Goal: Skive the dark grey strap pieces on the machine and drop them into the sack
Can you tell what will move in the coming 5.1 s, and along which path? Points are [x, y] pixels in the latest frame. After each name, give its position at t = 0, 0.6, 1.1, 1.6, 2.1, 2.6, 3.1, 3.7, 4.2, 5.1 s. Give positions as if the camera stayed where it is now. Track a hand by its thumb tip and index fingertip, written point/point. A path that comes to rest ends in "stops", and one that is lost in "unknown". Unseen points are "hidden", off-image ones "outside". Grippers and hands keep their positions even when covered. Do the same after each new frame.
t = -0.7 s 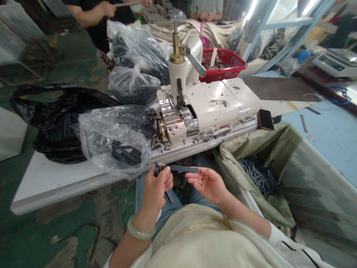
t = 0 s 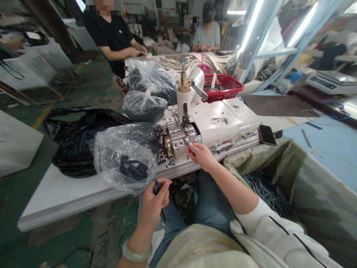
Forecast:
dark grey strap piece: [187, 143] [202, 137] hidden hidden hidden hidden hidden hidden hidden hidden
small bunch of dark grey strap pieces: [158, 193] [156, 194] [177, 197] [170, 209] [173, 203] [173, 201] [174, 197] [167, 198] [178, 198] [173, 200]
dark grey strap piece: hidden hidden hidden [188, 185] [189, 185] [192, 185] [191, 155] [193, 137] hidden hidden
left hand: [169, 182]/[169, 183] [166, 182]/[167, 185] [171, 176]/[191, 187] [184, 193]/[189, 201] [183, 190]/[186, 198] [186, 191]/[185, 196] [187, 189]/[185, 196] [177, 185]/[176, 194] [174, 175]/[194, 188] [186, 189]/[188, 200]
right hand: [187, 143]/[189, 153] [204, 136]/[202, 144] [238, 171]/[237, 170] [193, 170]/[192, 175] [206, 172]/[204, 176] [208, 171]/[205, 172] [190, 153]/[189, 160] [193, 134]/[196, 140] [257, 169]/[255, 167] [201, 170]/[202, 175]

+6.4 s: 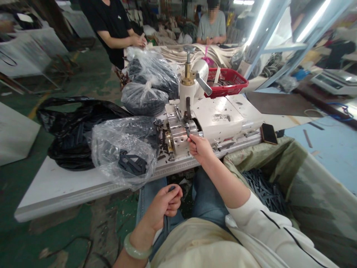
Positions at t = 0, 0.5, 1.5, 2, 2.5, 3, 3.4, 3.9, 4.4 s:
small bunch of dark grey strap pieces: [168, 198] [168, 201] [162, 196] [156, 190] [151, 185] [150, 188] [155, 197] [173, 211] hidden
dark grey strap piece: hidden hidden [187, 178] [185, 189] [185, 151] [188, 132] [257, 152] hidden hidden
left hand: [181, 187]/[179, 196] [164, 174]/[184, 185] [175, 183]/[179, 182] unknown
right hand: [188, 131]/[191, 140] [272, 161]/[280, 163] [200, 171]/[202, 174] [201, 180]/[185, 177] [186, 150]/[187, 160] [188, 130]/[190, 138] [254, 155]/[249, 160] [178, 192]/[179, 186] [200, 185]/[197, 181]

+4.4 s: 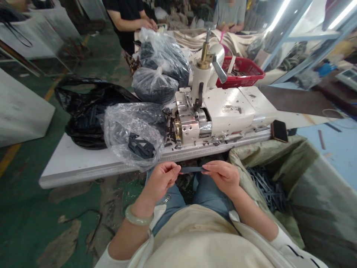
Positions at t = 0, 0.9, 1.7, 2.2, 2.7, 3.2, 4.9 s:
dark grey strap piece: [191, 170] [185, 171] [197, 121] hidden hidden hidden hidden
left hand: [181, 167]/[178, 175] [177, 165]/[173, 173] [166, 160]/[164, 173] [158, 162]/[158, 174] [161, 179]/[161, 189] [133, 198]/[130, 198] unknown
right hand: [206, 171]/[203, 167] [195, 174]/[192, 176] [199, 123]/[201, 129] [279, 170]/[282, 173] [224, 174]/[221, 171] [195, 182]/[194, 189] unknown

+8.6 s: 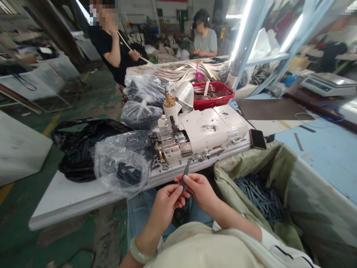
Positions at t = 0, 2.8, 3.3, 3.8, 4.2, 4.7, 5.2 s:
left hand: [184, 187]/[187, 193] [148, 145]/[145, 139] [141, 142]/[140, 138] [130, 166]/[139, 162] [132, 168]/[123, 160] [142, 155]/[141, 151] unknown
right hand: [184, 177]/[178, 180] [234, 196]/[236, 187] [236, 200]/[238, 190] [229, 198]/[230, 189] [225, 196]/[225, 188] [221, 199]/[221, 190] [215, 199]/[214, 191]

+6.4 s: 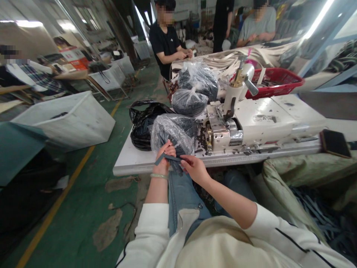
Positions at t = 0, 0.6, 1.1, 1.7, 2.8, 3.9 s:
large bunch of dark grey strap pieces: [167, 154] [180, 171] [194, 172] [201, 177] [198, 174] [197, 174]
dark grey strap piece: [173, 158] [202, 165] [216, 166] [221, 171] [224, 164] [221, 161]
left hand: [170, 140]/[169, 146] [186, 162]/[187, 164] [206, 169]/[205, 174] [211, 169]/[212, 173] [212, 170]/[210, 171] [211, 171]/[209, 169]
right hand: [182, 161]/[180, 158] [214, 163]/[211, 163] [230, 170]/[226, 160] [235, 169]/[234, 171] [231, 164]/[227, 161] [227, 157]/[223, 165]

